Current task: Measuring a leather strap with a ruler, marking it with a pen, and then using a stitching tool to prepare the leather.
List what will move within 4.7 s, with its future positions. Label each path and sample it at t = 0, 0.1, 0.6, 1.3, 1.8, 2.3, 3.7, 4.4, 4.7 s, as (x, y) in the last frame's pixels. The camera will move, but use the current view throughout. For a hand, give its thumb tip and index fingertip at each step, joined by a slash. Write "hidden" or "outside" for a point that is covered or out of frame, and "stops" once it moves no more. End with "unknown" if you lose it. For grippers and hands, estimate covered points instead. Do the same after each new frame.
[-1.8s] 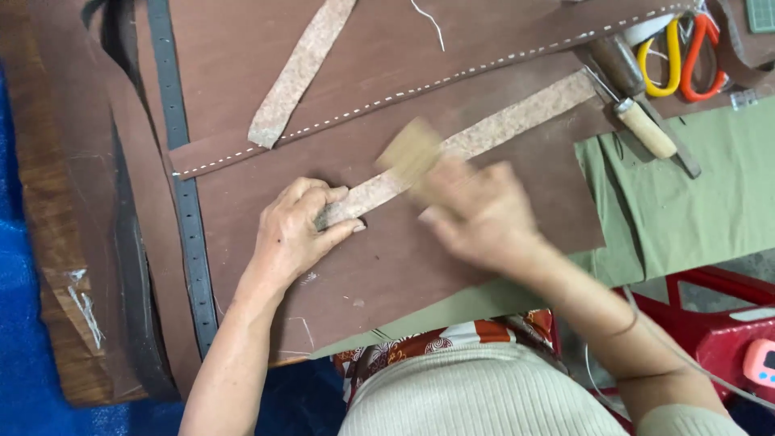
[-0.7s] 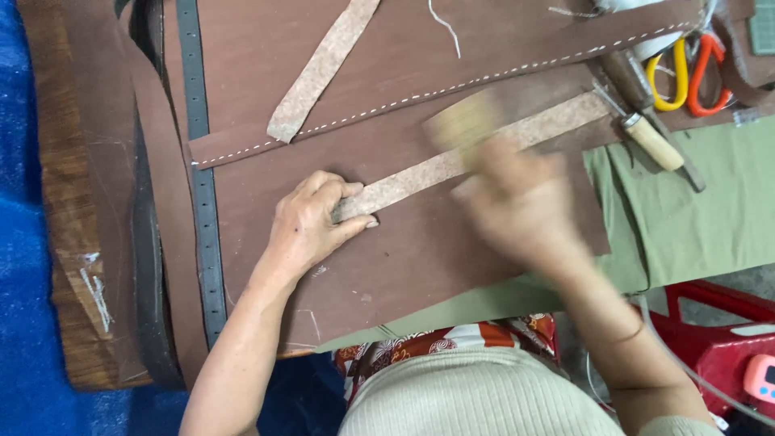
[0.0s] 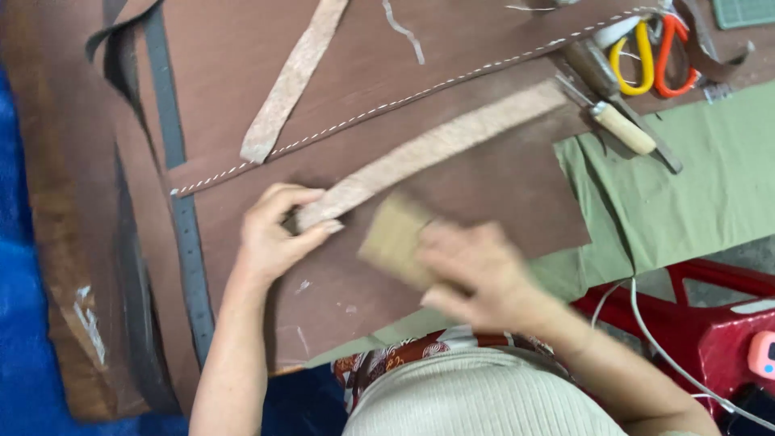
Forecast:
beige leather strip: (430, 145) (423, 137) (370, 85) (428, 142) (403, 182) (221, 82) outside outside outside
beige leather strip: (294, 75) (294, 75) (294, 75) (294, 75) (294, 75) (294, 75) (252, 49) outside outside
sandpaper piece: (402, 240) (403, 239) (425, 218) (399, 158) (406, 143) (538, 119) (585, 72) stops
brown leather strap with white stitching: (418, 85) (418, 85) (418, 85) (418, 85) (418, 85) (418, 85) (418, 85) (426, 80) (446, 70)
left hand: (336, 226)/(323, 192) (323, 223)/(309, 187) (283, 208)/(282, 193) (352, 236)/(359, 243) (337, 258)/(347, 271) (223, 180)/(251, 180) (270, 97)/(240, 60) (337, 146)/(325, 109) (344, 146)/(335, 123)
right hand: (420, 295)/(417, 261) (412, 294)/(405, 253) (418, 289)/(413, 248) (403, 221)/(394, 190) (426, 204)/(420, 184) (531, 159)/(554, 130) (481, 163)/(483, 146) (479, 164)/(483, 142) (482, 159)/(483, 142)

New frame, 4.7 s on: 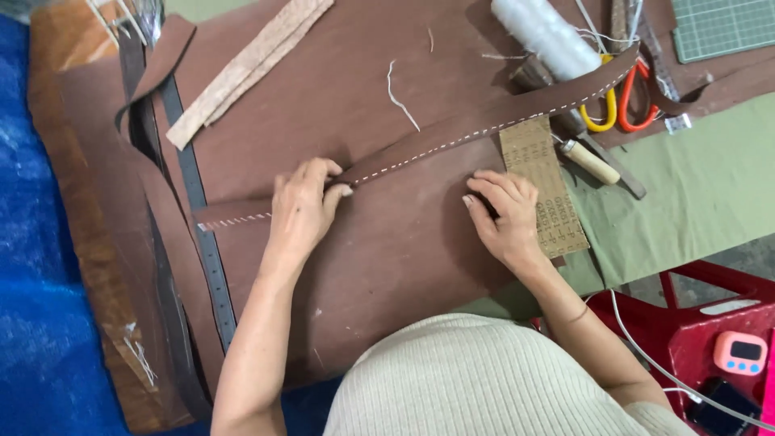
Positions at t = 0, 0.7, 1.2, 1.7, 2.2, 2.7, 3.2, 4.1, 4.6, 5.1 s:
brown leather strap with white stitching: (430, 140) (421, 183) (379, 222) (362, 221) (349, 215) (325, 188) (326, 192) (314, 185) (391, 138) (440, 213)
left hand: (348, 191)/(339, 174) (345, 246)/(345, 231) (245, 329)/(235, 294) (197, 338)/(187, 307) (201, 310)/(198, 295) (351, 208)/(347, 179) (284, 164)/(287, 129) (231, 143)/(257, 114) (236, 130)/(280, 101) (423, 263)/(427, 268)
right hand: (468, 197)/(468, 183) (451, 168)/(461, 173) (511, 133)/(512, 117) (505, 213)/(488, 169) (497, 210)/(478, 170) (429, 230)/(409, 211) (450, 263)/(437, 245) (481, 277)/(467, 254) (606, 225)/(604, 221) (491, 153)/(409, 185)

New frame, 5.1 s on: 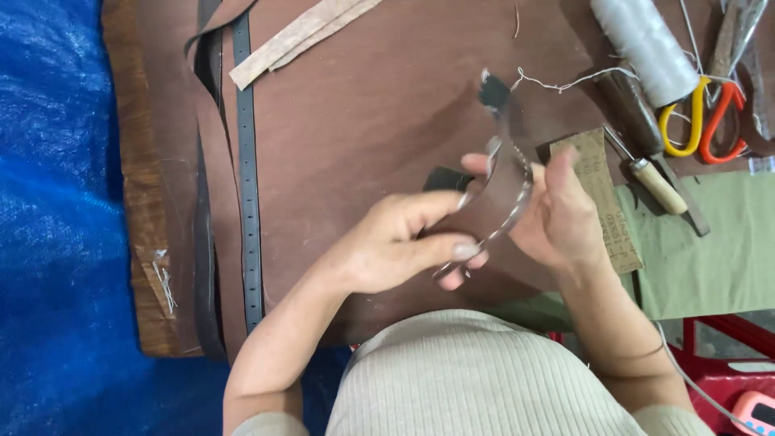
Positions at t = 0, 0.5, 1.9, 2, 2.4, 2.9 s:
brown leather strap with white stitching: (499, 200) (472, 202) (434, 227) (402, 213) (440, 223) (426, 227)
short white thread scrap: (413, 197) (413, 197) (220, 297) (192, 313) hidden hidden
left hand: (476, 246)/(477, 251) (382, 265)/(389, 230) (229, 351)/(221, 315) (194, 358)/(149, 319) (400, 246)/(397, 210) (382, 261)/(378, 268)
right hand: (568, 147)/(469, 166) (565, 157)/(555, 111) (607, 167)/(601, 128) (566, 160)/(560, 113) (464, 224)/(444, 186) (484, 190)/(473, 176)

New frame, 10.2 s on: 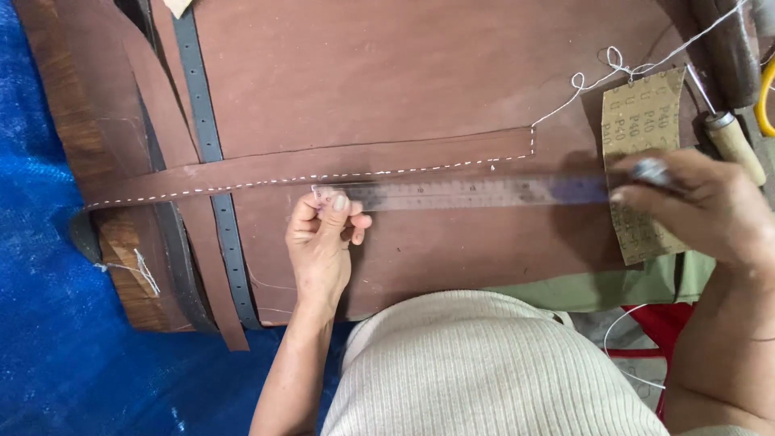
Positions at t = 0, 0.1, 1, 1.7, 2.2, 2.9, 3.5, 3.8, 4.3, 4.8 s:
clear plastic ruler: (466, 193) (468, 184) (466, 188) (468, 190) (458, 188) (463, 194) (463, 191) (457, 181) (453, 166) (455, 164)
silver pen: (654, 173) (676, 168) (612, 179) (608, 195) (593, 182) (597, 200) (589, 202) (582, 194) (573, 176) (573, 173)
left hand: (343, 201)/(336, 205) (343, 199)/(338, 203) (350, 219)/(348, 215) (348, 216)/(345, 211) (346, 205)/(321, 179) (344, 219)/(325, 190) (345, 221)/(323, 192) (337, 211)/(312, 183) (334, 201)/(310, 172) (335, 200)/(309, 170)
right hand: (617, 199)/(616, 169) (621, 191)/(631, 151) (600, 193)/(604, 147) (595, 201)/(595, 152) (583, 201)/(586, 155) (601, 205)/(591, 160) (595, 205)/(587, 163) (589, 194)/(582, 154) (586, 177)/(576, 134) (586, 174)/(575, 133)

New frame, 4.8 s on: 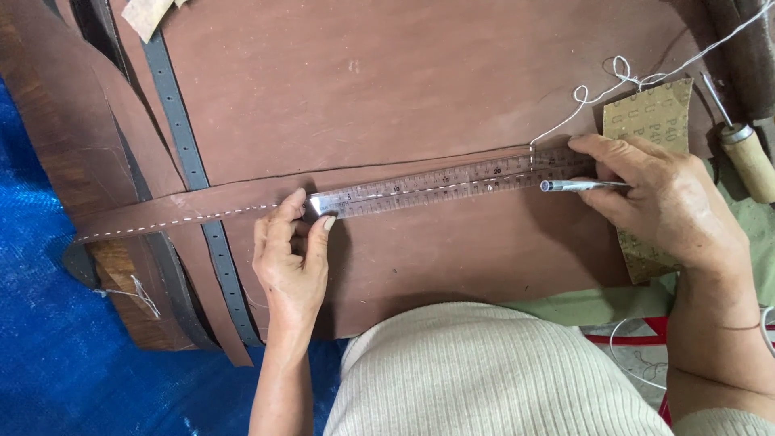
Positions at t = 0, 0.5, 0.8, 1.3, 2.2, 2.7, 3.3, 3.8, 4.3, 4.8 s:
silver pen: (576, 185) (577, 184) (578, 181) (580, 178) (579, 176) (577, 178) (577, 173) stops

